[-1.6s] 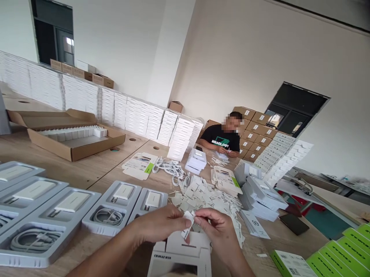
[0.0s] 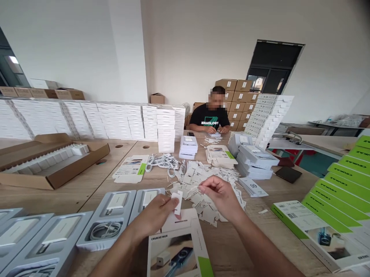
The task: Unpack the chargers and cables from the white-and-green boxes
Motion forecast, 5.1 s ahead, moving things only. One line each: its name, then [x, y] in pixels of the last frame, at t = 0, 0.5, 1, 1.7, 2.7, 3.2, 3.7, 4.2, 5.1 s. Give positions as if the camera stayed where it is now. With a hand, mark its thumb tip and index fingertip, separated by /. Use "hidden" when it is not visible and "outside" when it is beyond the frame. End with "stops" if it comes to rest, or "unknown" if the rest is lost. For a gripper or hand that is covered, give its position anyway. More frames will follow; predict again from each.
white-and-green charger box: [178, 252] [178, 252] [182, 246] [176, 242] [181, 242] [183, 242] [178, 222] [185, 214] [179, 224]
small white hang tab: [177, 202] [178, 201] [186, 199] [180, 196] [183, 199] hidden hidden hidden hidden
left hand: [182, 197]/[182, 220] [180, 196]/[183, 216] [180, 215]/[182, 194] [174, 198]/[178, 196] [185, 208]/[190, 203] [174, 196]/[183, 186] [165, 193]/[197, 205] [179, 197]/[185, 192] [168, 185]/[168, 186]
right hand: [199, 188]/[201, 190] [187, 203]/[182, 194] [196, 194]/[193, 188] [193, 206]/[178, 203] [194, 202]/[193, 190] [196, 195]/[197, 193] [195, 195]/[195, 193] [198, 191]/[193, 201] [201, 185]/[193, 183]

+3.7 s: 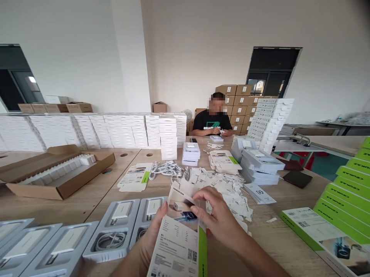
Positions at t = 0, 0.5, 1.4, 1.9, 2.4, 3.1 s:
white-and-green charger box: [180, 231] [188, 222] [181, 233] [181, 243] [186, 244] [179, 239]
small white hang tab: hidden hidden hidden hidden [200, 202] [189, 198]
left hand: [167, 201]/[199, 213] [181, 205]/[187, 200] [170, 193]/[170, 194] [181, 206]/[181, 206] [182, 210]/[180, 200] [176, 200]/[177, 197]
right hand: [197, 203]/[198, 200] [200, 198]/[196, 209] [203, 192]/[195, 190] [199, 201]/[200, 206] [198, 206]/[202, 211] [196, 205]/[187, 198]

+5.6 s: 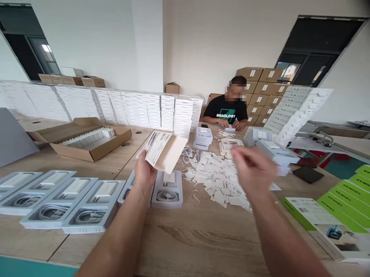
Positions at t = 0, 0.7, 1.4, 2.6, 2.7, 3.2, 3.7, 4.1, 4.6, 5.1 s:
white-and-green charger box: [164, 151] [177, 143] [183, 152] [175, 150] [166, 146] [152, 140] [203, 159] [205, 157] [219, 181] [199, 190]
white tray with charger and cable: [168, 189] [168, 189] [168, 189] [168, 189] [168, 189] [167, 184] [231, 159] [224, 149] hidden hidden
small white hang tab: hidden hidden hidden hidden hidden hidden [176, 162] [176, 163] [209, 217] hidden
left hand: [147, 151]/[151, 148] [160, 154]/[163, 150] [170, 157]/[173, 154] [166, 157]/[170, 157] [160, 155]/[166, 153] [152, 153]/[153, 150] [187, 167]/[186, 162] [188, 168]/[184, 160] [190, 166]/[187, 156] [188, 169]/[190, 168]
right hand: [234, 162]/[234, 159] [205, 178]/[204, 182] unknown

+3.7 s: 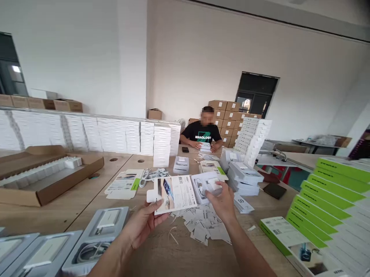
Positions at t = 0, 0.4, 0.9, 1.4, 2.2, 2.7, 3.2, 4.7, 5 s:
white-and-green charger box: [175, 193] [175, 190] [184, 220] [167, 236] [169, 248] [165, 247] [171, 223] [286, 236] [286, 236]
white tray with charger and cable: [205, 187] [193, 179] hidden hidden hidden hidden hidden hidden hidden
small white hang tab: [151, 195] [151, 197] [186, 266] hidden hidden hidden [172, 266] hidden hidden
left hand: [163, 201]/[163, 194] [164, 201]/[161, 191] [164, 201]/[163, 187] [162, 205]/[164, 202] [169, 216]/[170, 202] [166, 211]/[170, 204] [161, 198]/[159, 193] [174, 229]/[177, 234] [172, 246]/[171, 250]
right hand: [208, 189]/[216, 183] [201, 189]/[202, 179] [198, 196]/[198, 180] [190, 198]/[183, 194] [183, 212]/[182, 216] [184, 210]/[179, 213] [185, 204]/[185, 189] [254, 209]/[254, 199] [192, 191]/[191, 190]

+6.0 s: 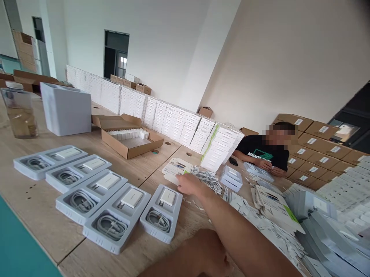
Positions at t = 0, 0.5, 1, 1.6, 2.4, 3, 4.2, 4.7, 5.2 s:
white-and-green charger box: [177, 169] [209, 171] [239, 261] outside outside hidden outside stops
small white hang tab: hidden hidden hidden hidden hidden [257, 258] [248, 251] [245, 244] [244, 245]
right hand: [177, 186]/[178, 180] [225, 183]/[216, 174] [276, 241]/[267, 222] outside/[256, 274] [261, 266]/[256, 268] [257, 256]/[252, 249] [261, 254]/[254, 249] [258, 252]/[252, 245] [255, 252]/[252, 248]

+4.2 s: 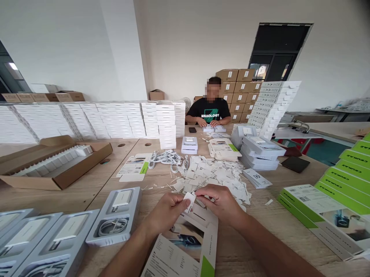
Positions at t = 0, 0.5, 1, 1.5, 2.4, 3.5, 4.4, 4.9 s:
white-and-green charger box: [185, 245] [185, 245] [185, 245] [185, 245] [185, 245] [185, 245] [182, 238] [185, 236]
small white hang tab: [189, 202] [187, 197] [187, 199] [187, 198] [180, 191] [192, 186] [183, 192] [182, 191]
left hand: [191, 199]/[185, 214] [188, 196]/[181, 210] [187, 196]/[182, 211] [188, 196]/[180, 210] [181, 191]/[177, 205] [192, 194]/[191, 204] [179, 198]/[183, 193] [187, 201]/[186, 195]
right hand: [199, 196]/[194, 196] [197, 196]/[193, 194] [196, 197]/[194, 196] [197, 197]/[192, 194] [205, 187]/[205, 191] [200, 189]/[197, 186] [204, 200]/[189, 197] [200, 200]/[189, 194]

